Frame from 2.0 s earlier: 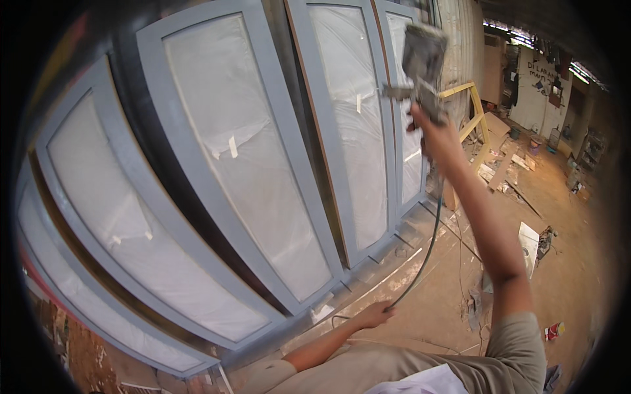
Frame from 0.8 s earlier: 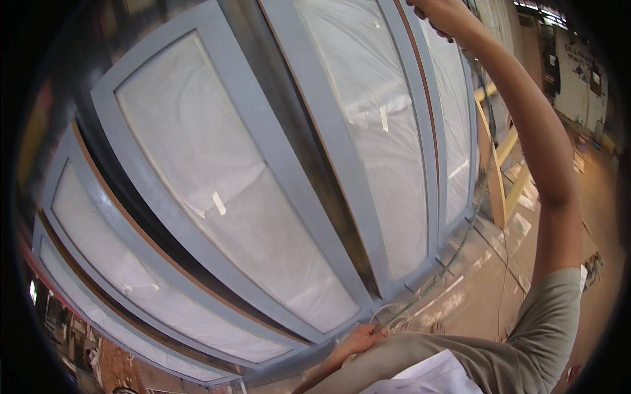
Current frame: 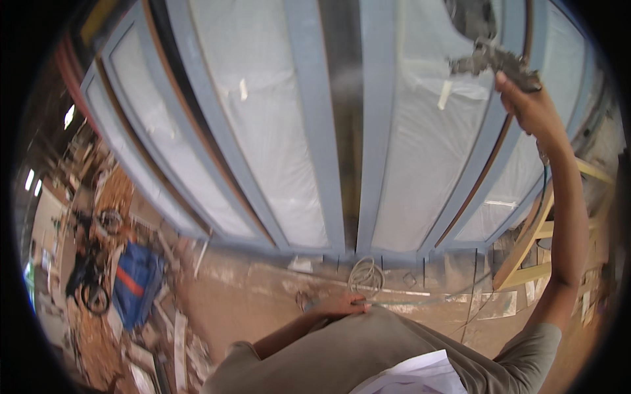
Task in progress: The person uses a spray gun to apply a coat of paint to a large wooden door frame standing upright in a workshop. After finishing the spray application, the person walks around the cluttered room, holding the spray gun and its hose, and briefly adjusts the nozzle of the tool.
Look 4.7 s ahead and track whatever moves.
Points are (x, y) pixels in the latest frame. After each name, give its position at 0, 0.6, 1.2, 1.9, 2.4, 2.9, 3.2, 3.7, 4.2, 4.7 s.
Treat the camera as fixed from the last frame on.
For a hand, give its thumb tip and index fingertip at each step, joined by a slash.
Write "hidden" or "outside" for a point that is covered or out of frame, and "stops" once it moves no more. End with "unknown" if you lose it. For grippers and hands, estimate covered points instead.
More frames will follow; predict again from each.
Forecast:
metal paint spray gun with cup: (485, 51) (407, 133) (395, 193) outside outside outside outside (338, 335) (376, 360) outside
long green air hose: (444, 299) (409, 307) (342, 323) (303, 387) (305, 381) outside (301, 389) (305, 366) (319, 376) outside
left hand: (367, 307)/(362, 305) (355, 321)/(353, 319) (304, 317)/(307, 312) (165, 389)/outside (174, 356)/(190, 364) (269, 370)/(272, 369) (261, 371)/(264, 370) (312, 307)/(319, 324) (354, 347)/(349, 353) (369, 393)/outside
right hand: (493, 71)/(504, 92) (403, 163)/(409, 167) (385, 216)/(388, 219) outside outside outside outside (312, 304)/(317, 322) (347, 324)/(353, 349) outside

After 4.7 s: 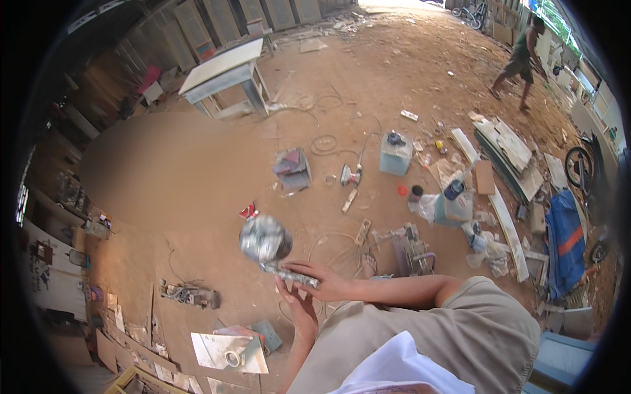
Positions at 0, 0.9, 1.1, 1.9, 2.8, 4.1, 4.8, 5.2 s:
metal paint spray gun with cup: (271, 254) (437, 26) (432, 46) (353, 94) (341, 122) (280, 157) (300, 130) (308, 64)
long green air hose: (330, 251) (356, 126) (354, 145) (389, 194) (397, 238) (354, 199) hidden hidden
small purple air compressor: (412, 252) (412, 252) (412, 252) (412, 252) (411, 258) (397, 203) (401, 175) (401, 175)
left hand: (289, 298)/(281, 280) (297, 200)/(297, 203) (301, 214)/(300, 222) (353, 102)/(357, 109) (341, 128)/(338, 132) (282, 156)/(279, 164) (299, 128)/(300, 133) (310, 64)/(316, 69)
right hand: (299, 286)/(285, 264) (434, 17)/(424, 15) (418, 68)/(418, 72) (339, 119)/(355, 110) (420, 268)/(417, 281) (409, 207)/(408, 216) (335, 143)/(340, 142) (308, 81)/(315, 66)

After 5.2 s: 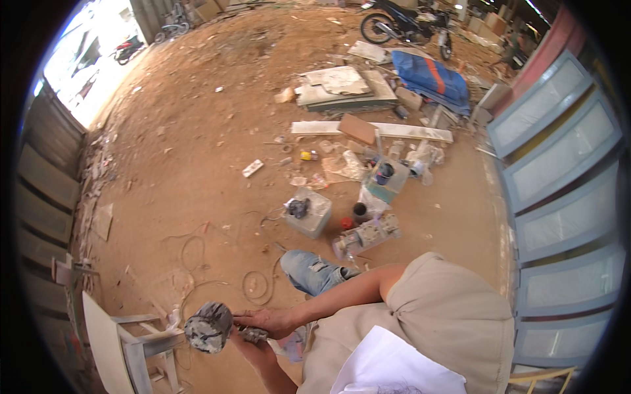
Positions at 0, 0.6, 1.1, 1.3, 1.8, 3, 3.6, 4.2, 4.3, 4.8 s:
metal paint spray gun with cup: (219, 329) (126, 193) (128, 86) (120, 110) (113, 110) (94, 116) (72, 171) (52, 169) (51, 168) (60, 189)
long green air hose: hidden (185, 240) (163, 180) (153, 181) (119, 149) (96, 156) (83, 184) (80, 183) stops
left hand: (228, 332)/(231, 317) (204, 248)/(195, 242) (182, 255)/(186, 259) (142, 228)/(148, 234) (131, 139)/(130, 145) (99, 187)/(100, 192) (77, 168)/(78, 170) (99, 196)/(99, 196) (98, 196)/(99, 197) (83, 184)/(86, 183)
right hand: (257, 338)/(228, 319) (135, 222)/(133, 218) (126, 105)/(127, 111) (120, 124)/(123, 123) (114, 123)/(116, 119) (93, 123)/(95, 123) (77, 167)/(78, 169) (55, 168)/(56, 170) (55, 168)/(55, 170) (64, 181)/(65, 184)

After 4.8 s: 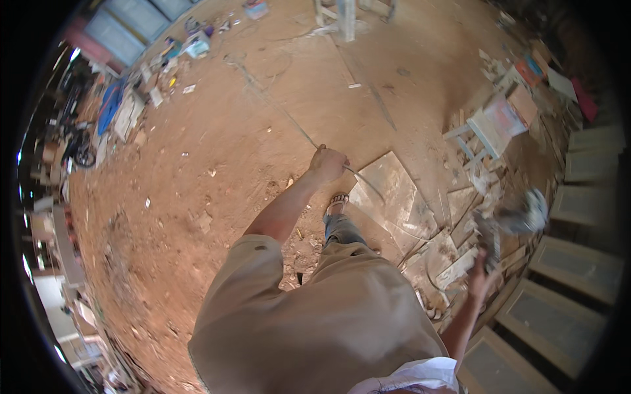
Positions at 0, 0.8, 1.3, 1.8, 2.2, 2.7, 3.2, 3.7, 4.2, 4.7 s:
metal paint spray gun with cup: (503, 225) (361, 77) (404, 7) outside outside (486, 45) (551, 164) (585, 201) (527, 148) (369, 48)
long green air hose: (357, 175) (283, 100) (307, 30) (317, 30) (278, 59) (233, 59) (358, 71) (336, 61) (310, 78) (277, 45)
left hand: (348, 162)/(342, 166) (323, 122)/(320, 104) (298, 65)/(293, 69) (303, 49)/(304, 52) (250, 90)/(251, 91) (191, 116)/(197, 113) (233, 57)/(242, 53) (303, 48)/(317, 55) (267, 73)/(274, 68) (293, 54)/(298, 54)
right hand: (477, 254)/(479, 250) (351, 108)/(351, 111) (395, 30)/(400, 25) outside/(480, 9) outside/(450, 4) (476, 48)/(481, 53) (535, 159)/(542, 168) (565, 209)/(559, 213) (509, 161)/(513, 168) (370, 63)/(369, 64)

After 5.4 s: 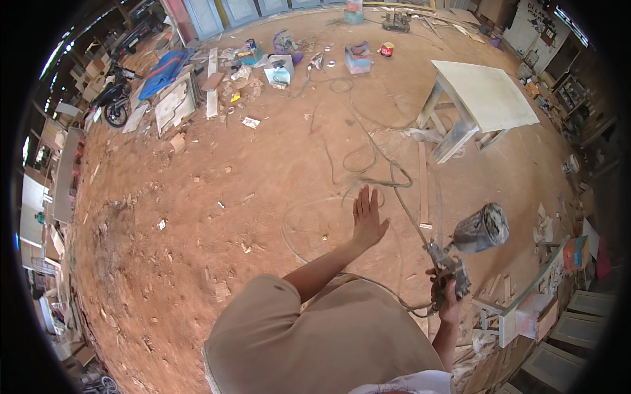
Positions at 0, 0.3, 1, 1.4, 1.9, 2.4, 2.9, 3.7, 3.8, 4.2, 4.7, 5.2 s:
metal paint spray gun with cup: (458, 251) (442, 256) (457, 231) (473, 277) (496, 303) (535, 353) (537, 371) outside outside hidden hidden hidden
long green air hose: (394, 187) (380, 190) (315, 192) (372, 232) (430, 249) (471, 253) (476, 261) (506, 312) (496, 338) (430, 330) outside outside
left hand: (390, 219)/(377, 195) (366, 189)/(360, 175) (283, 222)/(290, 236) (365, 250)/(370, 253) (379, 222)/(358, 200) (422, 216)/(393, 191) (412, 210)/(415, 216) (387, 203)/(374, 187) (401, 214)/(386, 193) (384, 220)/(379, 218) (345, 276)/(339, 281) (276, 290)/(270, 286)
right hand: (454, 280)/(439, 269) (441, 288)/(431, 271) (456, 255)/(446, 260) (468, 297)/(460, 297) (493, 329)/(482, 315) (518, 384)/(515, 359) outside/(523, 369) outside outside unknown

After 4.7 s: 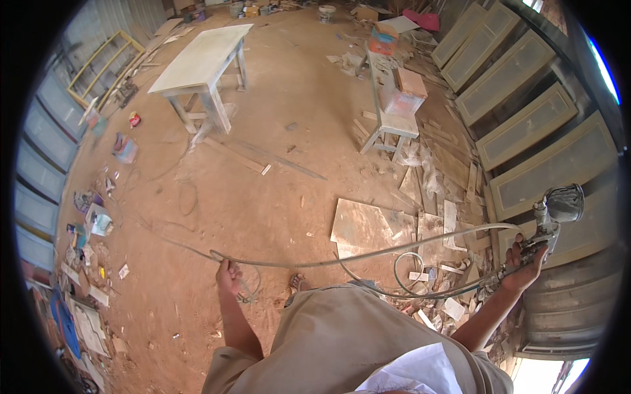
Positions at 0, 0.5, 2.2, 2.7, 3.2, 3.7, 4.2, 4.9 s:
metal paint spray gun with cup: (550, 222) (553, 221) (530, 375) (551, 373) outside (513, 383) outside hidden
long green air hose: (340, 261) (309, 275) outside (419, 391) outside outside outside outside
left hand: (226, 256)/(229, 263) (205, 316)/(201, 319) (203, 380)/(191, 377) (288, 384)/(281, 373) outside outside outside outside
right hand: (548, 248)/(537, 232) (552, 243)/(543, 227) (527, 384)/(525, 377) (544, 384)/(539, 376) outside outside/(510, 384) outside unknown

